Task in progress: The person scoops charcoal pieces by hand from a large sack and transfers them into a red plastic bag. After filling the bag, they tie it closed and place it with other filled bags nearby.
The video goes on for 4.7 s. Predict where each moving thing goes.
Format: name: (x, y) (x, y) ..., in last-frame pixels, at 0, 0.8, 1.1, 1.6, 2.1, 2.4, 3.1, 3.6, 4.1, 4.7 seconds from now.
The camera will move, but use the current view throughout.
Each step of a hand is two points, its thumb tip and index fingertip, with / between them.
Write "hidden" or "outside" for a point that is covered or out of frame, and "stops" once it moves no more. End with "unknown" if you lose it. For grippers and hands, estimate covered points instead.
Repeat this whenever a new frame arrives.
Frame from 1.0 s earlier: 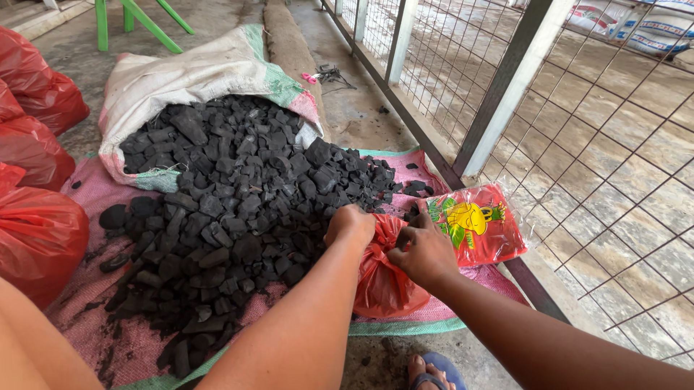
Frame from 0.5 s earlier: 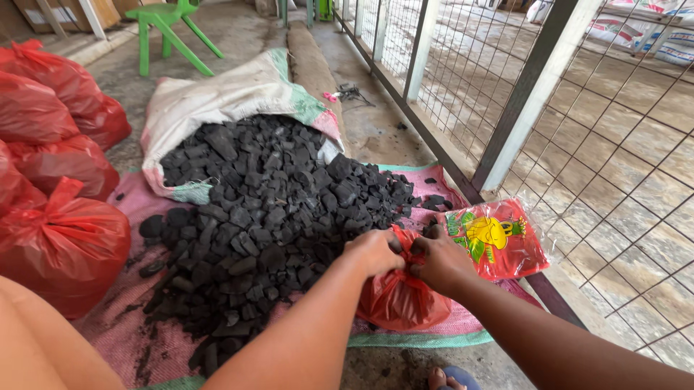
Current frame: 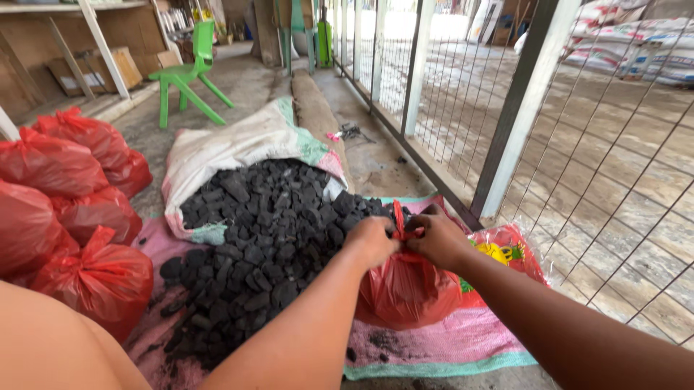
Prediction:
filled red plastic bag of charcoal: (407, 280) (267, 111) (171, 88) (71, 166) (45, 210) (81, 236) (59, 230) (71, 231) (71, 229) outside
left hand: (399, 247)/(393, 231) (250, 60)/(246, 55) (152, 31)/(149, 29) (38, 123)/(18, 119) (1, 181)/outside (49, 213)/(30, 208) (73, 223)/(15, 202) (83, 227)/(24, 199) (28, 205)/(18, 199) outside
right hand: (410, 245)/(410, 227) (325, 93)/(314, 114) (243, 78)/(233, 95) (154, 134)/(156, 156) (191, 161)/(192, 181) (210, 170)/(215, 187) (223, 178)/(225, 197) (228, 175)/(230, 193) (220, 175)/(230, 195) (215, 173)/(213, 195)

